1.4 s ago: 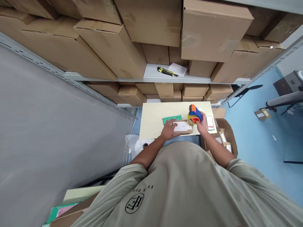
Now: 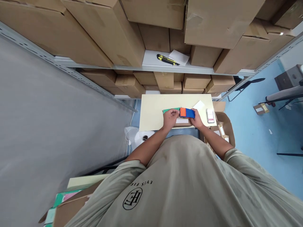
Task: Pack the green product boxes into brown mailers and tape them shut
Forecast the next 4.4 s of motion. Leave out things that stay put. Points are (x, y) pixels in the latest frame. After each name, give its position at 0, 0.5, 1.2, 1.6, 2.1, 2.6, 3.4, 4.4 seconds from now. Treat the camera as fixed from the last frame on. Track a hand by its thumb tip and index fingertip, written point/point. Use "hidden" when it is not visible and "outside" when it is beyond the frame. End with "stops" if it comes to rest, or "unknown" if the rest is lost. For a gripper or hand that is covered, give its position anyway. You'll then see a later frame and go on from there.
blue and orange tape dispenser: (187, 113) (188, 112) (187, 113) (185, 113) (183, 113) (180, 115) (186, 116) (185, 116)
left hand: (180, 111)/(179, 113) (181, 112)/(181, 111) (182, 112)/(177, 111) (176, 113)/(172, 110) (174, 114)/(168, 111) (161, 115)/(154, 112) (163, 117)/(157, 115) (173, 125)/(171, 109)
right hand: (190, 118)/(190, 109) (190, 117)/(190, 109) (189, 118)/(190, 109) (189, 118)/(188, 109) (189, 118)/(187, 109) (188, 118)/(183, 109) (195, 121)/(190, 111) (193, 120)/(188, 111)

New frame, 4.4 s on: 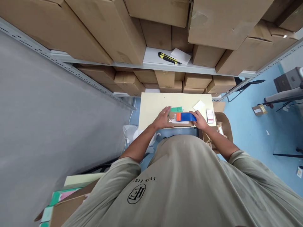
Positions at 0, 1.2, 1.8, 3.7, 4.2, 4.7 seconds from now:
blue and orange tape dispenser: (186, 117) (205, 115) (203, 115) (198, 120) stops
small brown cardboard mailer box: (181, 121) (181, 118) (181, 116) (180, 117) (181, 117) (186, 108)
left hand: (173, 125)/(171, 108) (171, 126)/(176, 111) (188, 123)/(191, 112) (188, 123)/(190, 112) (188, 124)/(189, 110) (180, 114)/(174, 101)
right hand: (194, 120)/(188, 112) (211, 118)/(205, 111) (208, 117)/(200, 113) (187, 115)/(188, 113) unknown

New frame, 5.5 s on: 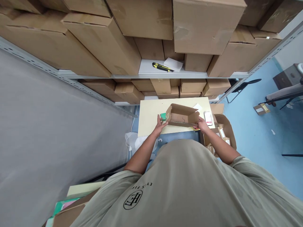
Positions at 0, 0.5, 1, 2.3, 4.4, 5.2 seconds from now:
small brown cardboard mailer box: (182, 116) (180, 123) (177, 124) (147, 157) (117, 176) (90, 209)
left hand: (168, 121)/(159, 113) (173, 125)/(170, 122) (169, 128)/(167, 127) (141, 178)/(139, 177) (101, 201)/(91, 203) unknown
right hand: (194, 122)/(193, 117) (189, 125)/(188, 121) (206, 122)/(208, 117) (152, 147)/(156, 143) (119, 163)/(128, 152) (100, 181)/(105, 174)

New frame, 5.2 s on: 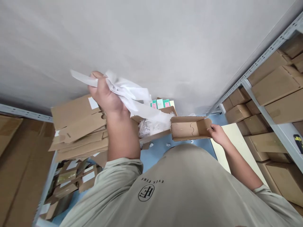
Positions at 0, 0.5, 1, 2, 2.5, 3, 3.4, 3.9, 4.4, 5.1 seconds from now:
small brown cardboard mailer box: (190, 128) (186, 128) (185, 127) (186, 125) (181, 129) (179, 127) (176, 126) (193, 130) (227, 161) (241, 181)
large bunch of white foam wrap: (128, 93) (184, 105) (190, 88) (188, 129) (184, 130) (178, 129) (174, 127) (192, 130) (225, 161) (239, 181)
left hand: (100, 76)/(101, 84) (164, 79)/(164, 88) (150, 60)/(164, 68) (179, 128)/(185, 119) (181, 135)/(183, 130) (167, 116)/(165, 115) (117, 117)/(115, 119) (165, 126)/(160, 121) (209, 142)/(206, 134) (240, 153)/(241, 147)
right hand: (207, 129)/(213, 132) (196, 127)/(200, 129) (197, 126)/(202, 128) (202, 127)/(204, 130) (198, 129)/(199, 131) (195, 128)/(199, 130) (193, 128)/(197, 130) (209, 141)/(212, 145) (240, 180)/(242, 185) (249, 207)/(250, 207)

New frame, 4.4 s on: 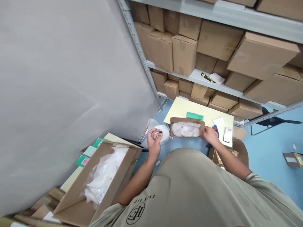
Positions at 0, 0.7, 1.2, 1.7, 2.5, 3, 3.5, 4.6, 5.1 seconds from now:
small brown cardboard mailer box: (187, 129) (207, 128) (208, 128) (206, 123) (203, 122) (202, 122) (200, 122) (202, 121) (192, 119)
green product box: (195, 116) (199, 115) (195, 116) (198, 117) (204, 119) (205, 123) (202, 125) (201, 122) (191, 120)
large bunch of white foam wrap: (186, 130) (207, 129) (207, 128) (206, 123) (201, 125) hidden hidden (200, 125) hidden
left hand: (161, 133)/(155, 130) (194, 112)/(192, 107) (192, 119)/(190, 116) unknown
right hand: (202, 130)/(204, 132) (220, 135)/(220, 135) (218, 137)/(218, 137) (217, 131)/(218, 130) (211, 126)/(212, 128) unknown

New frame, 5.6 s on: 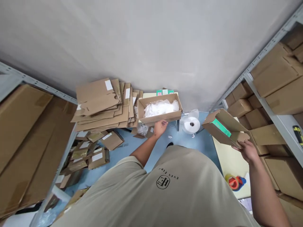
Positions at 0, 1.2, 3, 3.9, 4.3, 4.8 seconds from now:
small brown cardboard mailer box: (225, 128) (191, 108) (184, 106) (179, 104) (171, 101) (167, 100)
green product box: (222, 128) (189, 109) (182, 108) (177, 105) (170, 103) (167, 100)
small white foam scrap: hidden (153, 110) (188, 104) (184, 101) (177, 100) (174, 98)
white foam strip: hidden hidden (151, 111) (173, 105) (168, 104) (165, 99)
left hand: (166, 123)/(167, 123) (152, 113)/(153, 111) (158, 119)/(157, 115) (164, 105)/(162, 92) (163, 111)/(159, 95) (162, 104)/(156, 93)
right hand: (235, 141)/(245, 145) (202, 111)/(212, 114) (196, 109)/(203, 110) (192, 106)/(196, 106) (184, 104)/(189, 103) (178, 98)/(177, 96)

